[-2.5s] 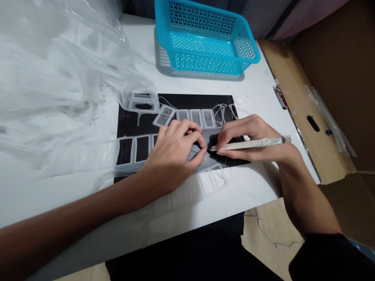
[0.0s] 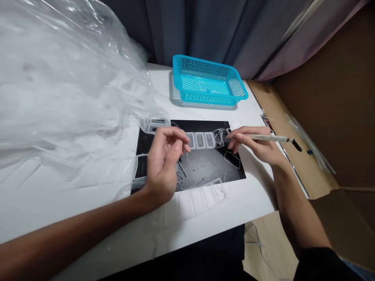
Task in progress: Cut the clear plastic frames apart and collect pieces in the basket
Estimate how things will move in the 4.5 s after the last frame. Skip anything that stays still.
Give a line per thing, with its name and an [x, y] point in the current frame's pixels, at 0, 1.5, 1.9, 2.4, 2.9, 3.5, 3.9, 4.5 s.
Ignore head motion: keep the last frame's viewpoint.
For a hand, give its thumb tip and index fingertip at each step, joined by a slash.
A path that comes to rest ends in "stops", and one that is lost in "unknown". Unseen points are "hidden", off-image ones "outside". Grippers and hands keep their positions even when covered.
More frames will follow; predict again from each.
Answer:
white-handled craft knife: [259, 137] [244, 159] [252, 155] [237, 166] [249, 138] [249, 135] [244, 140] [244, 140]
small clear plastic frame: [184, 164] [195, 165] [198, 162] [198, 162] [201, 148] [201, 141] [200, 145] [202, 145]
left hand: [181, 142]/[183, 143] [205, 157]/[195, 158] [202, 155]/[195, 157] [203, 157]/[197, 159] [200, 147]/[192, 155] [194, 147]/[191, 150] [196, 149]/[196, 147] [195, 151]/[193, 151]
right hand: [232, 140]/[227, 143] [236, 150]/[239, 157] [248, 147]/[248, 153] [207, 152]/[224, 161] [205, 144]/[231, 141] [210, 137]/[233, 138] [206, 142]/[226, 143] [208, 144]/[225, 145]

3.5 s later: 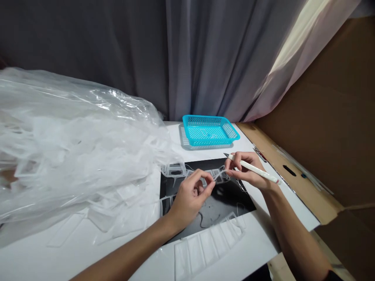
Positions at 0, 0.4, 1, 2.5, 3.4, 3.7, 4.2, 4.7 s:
white-handled craft knife: [253, 169] [251, 173] [251, 173] [244, 185] stops
small clear plastic frame: [220, 176] [219, 180] [220, 180] [216, 191] stops
right hand: [227, 173]/[242, 172] [224, 177]/[237, 176] [226, 178]/[237, 177] [216, 183]/[220, 193] [217, 186]/[220, 191] stops

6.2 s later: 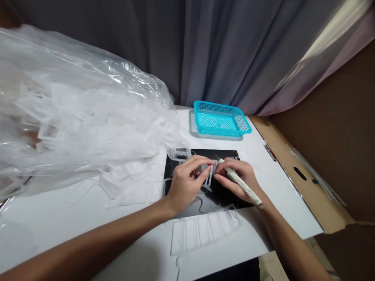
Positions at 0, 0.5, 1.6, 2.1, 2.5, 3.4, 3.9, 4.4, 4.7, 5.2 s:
white-handled craft knife: [240, 183] [235, 190] [239, 163] [253, 142] [250, 156] [251, 158] [248, 157] [251, 164] [253, 165] [254, 174]
small clear plastic frame: [209, 175] [219, 176] [223, 151] hidden hidden hidden hidden hidden hidden hidden
strip of joined clear plastic frames: [204, 167] [204, 167] [204, 167] [204, 167] [204, 167] [204, 167] [212, 165] stops
left hand: [210, 167]/[214, 166] [214, 171]/[216, 170] [207, 165]/[210, 159] [210, 181]/[218, 184] [221, 190]/[231, 183] [220, 194]/[226, 181] stops
right hand: [216, 176]/[218, 177] [220, 172]/[218, 170] [225, 142]/[222, 141] [239, 128]/[233, 124] [232, 154]/[228, 156] [230, 167]/[229, 164] [229, 168]/[228, 166] [228, 171]/[230, 171] [231, 172]/[234, 173] [231, 173]/[233, 177]

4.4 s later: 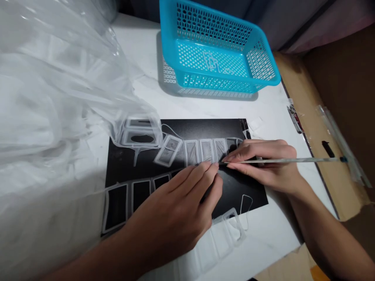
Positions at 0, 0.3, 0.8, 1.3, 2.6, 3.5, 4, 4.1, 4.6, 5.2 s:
white-handled craft knife: [278, 161] [280, 163] [281, 181] [280, 187] [276, 157] [269, 186] [283, 152] [287, 145] [334, 117] [316, 120]
strip of joined clear plastic frames: [199, 151] [200, 151] [201, 151] [200, 151] [200, 152] [199, 152] [201, 152] [202, 151] [207, 150] [208, 149]
small clear plastic frame: [221, 149] [221, 149] [221, 149] [221, 149] [220, 149] [219, 149] [223, 149] [227, 148] [269, 93] [244, 138]
left hand: [212, 204]/[219, 178] [211, 202]/[220, 177] [212, 203]/[222, 178] [214, 204]/[221, 181] [215, 207]/[226, 183] [216, 208]/[229, 178] [214, 214]/[228, 183] [214, 214]/[228, 183] [214, 210]/[227, 183] [215, 196]/[224, 168]
right hand: [229, 168]/[232, 170] [234, 169]/[239, 172] [234, 172]/[237, 180] [234, 172]/[241, 180] [228, 154]/[240, 159] [232, 166]/[231, 174] [232, 143]/[244, 152] [237, 136]/[253, 146] [280, 97]/[293, 112] [258, 135]/[268, 132]

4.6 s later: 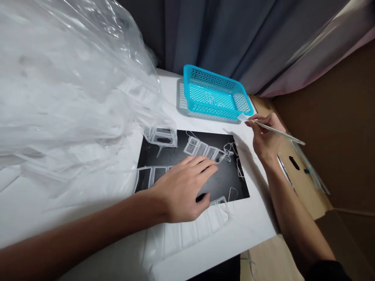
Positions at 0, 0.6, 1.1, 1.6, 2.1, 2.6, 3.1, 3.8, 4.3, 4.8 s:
white-handled craft knife: [277, 131] [266, 132] [265, 81] [257, 146] [260, 158] [254, 171] [256, 177] stops
small clear plastic frame: [243, 118] [230, 142] [228, 85] hidden hidden hidden hidden hidden hidden hidden
left hand: [209, 193]/[219, 173] [210, 183]/[217, 165] [204, 178]/[215, 163] [210, 183]/[216, 170] [213, 190]/[218, 176] [213, 188]/[219, 174] [210, 186]/[217, 174] [208, 188]/[218, 173] stops
right hand: [249, 120]/[258, 129] [237, 139]/[245, 140] [233, 85]/[241, 88] [229, 157]/[232, 157] [230, 164]/[233, 164] [222, 170]/[226, 174] [223, 172]/[230, 178] [223, 171]/[228, 176] stops

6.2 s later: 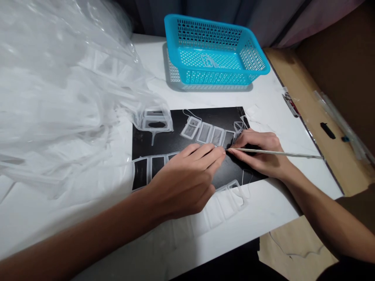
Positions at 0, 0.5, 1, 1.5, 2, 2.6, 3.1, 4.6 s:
left hand: [207, 178]/[223, 156] [213, 175]/[224, 155] [212, 171]/[224, 154] [216, 169]/[227, 147] [212, 161]/[226, 148] [213, 164]/[226, 147] [212, 166]/[227, 147] [212, 169]/[226, 153]

